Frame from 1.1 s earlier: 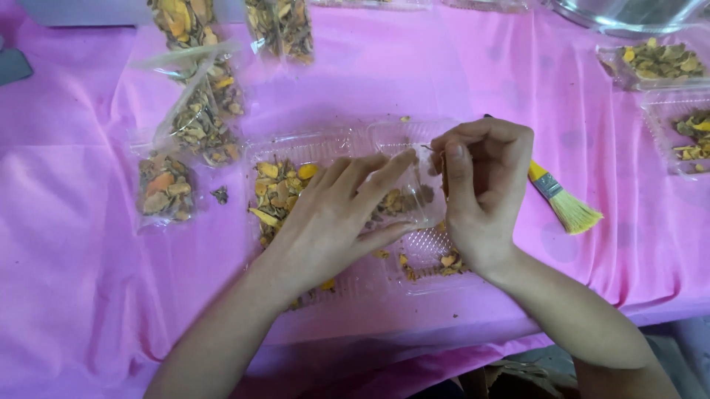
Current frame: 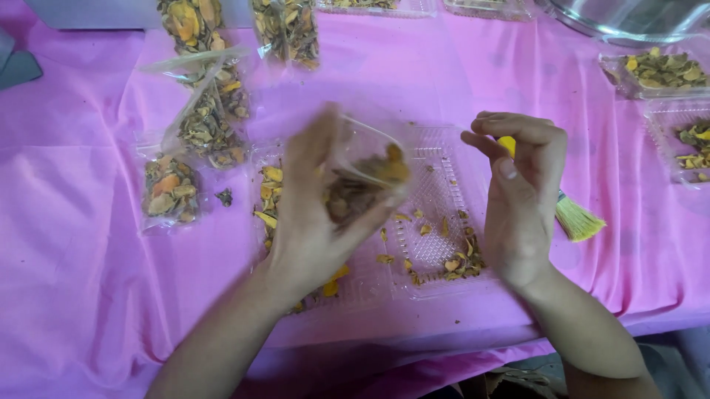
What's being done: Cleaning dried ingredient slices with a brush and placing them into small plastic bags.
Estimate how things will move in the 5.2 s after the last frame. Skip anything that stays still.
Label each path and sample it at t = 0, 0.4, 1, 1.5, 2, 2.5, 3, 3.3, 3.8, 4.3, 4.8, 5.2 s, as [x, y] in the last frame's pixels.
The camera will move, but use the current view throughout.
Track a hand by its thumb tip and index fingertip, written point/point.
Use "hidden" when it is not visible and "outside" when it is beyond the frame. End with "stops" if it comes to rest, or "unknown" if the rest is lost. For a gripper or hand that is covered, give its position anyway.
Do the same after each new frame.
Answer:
clear zip bag of dried slices: [364, 177] [348, 172] [360, 175] [361, 177] [364, 178] [367, 178] [368, 179] [378, 183] [388, 188] [402, 207] [399, 207] [310, 159]
pinch of dried yellow-brown slices: [460, 263] [460, 263] [460, 263] [451, 258] [427, 254] [419, 237] [412, 245] [415, 248] [435, 248] [447, 192] [420, 204] hidden
left hand: [400, 209]/[325, 119] [386, 195]/[307, 112] [392, 197]/[333, 115] [393, 198]/[336, 117] [394, 200]/[341, 118] [397, 203]/[346, 118] [396, 201]/[348, 121] [402, 204]/[365, 128] [406, 211]/[393, 145] [422, 239]/[413, 164] [424, 239]/[410, 161] [345, 167]/[258, 117]
right hand: [505, 163]/[501, 133] [475, 251]/[445, 203] [487, 275]/[443, 243] [459, 281]/[434, 256] [436, 288]/[409, 213] [408, 267]/[396, 212] [412, 274]/[390, 234] [414, 269]/[402, 259] [424, 269]/[408, 265] [447, 194]/[439, 167] [440, 181]/[447, 174] [517, 170]/[466, 166]

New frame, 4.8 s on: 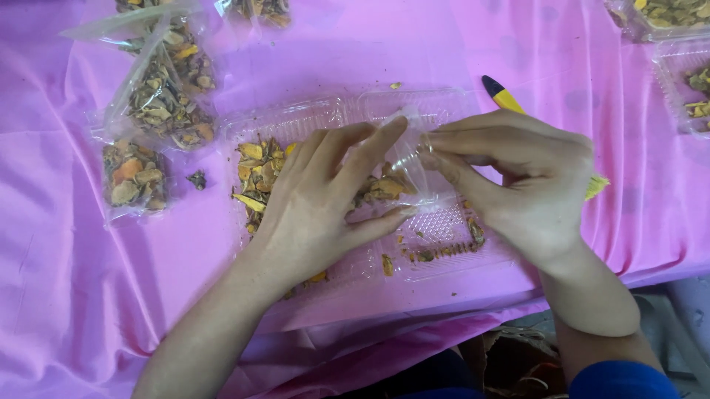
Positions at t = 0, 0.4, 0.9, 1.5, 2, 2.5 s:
clear zip bag of dried slices: [385, 177] [276, 129] [368, 178] [369, 216] [377, 228] [389, 241]
left hand: [415, 211]/[394, 124] [319, 135]/[203, 80] [424, 252]/[339, 117] [368, 176]/[360, 172] [384, 201]/[384, 199] [393, 219]/[388, 212]
right hand: [430, 145]/[437, 136] [519, 127]/[458, 126] [430, 192]/[429, 143] [433, 189]/[430, 172] [411, 210]/[413, 196] [419, 224]/[420, 217]

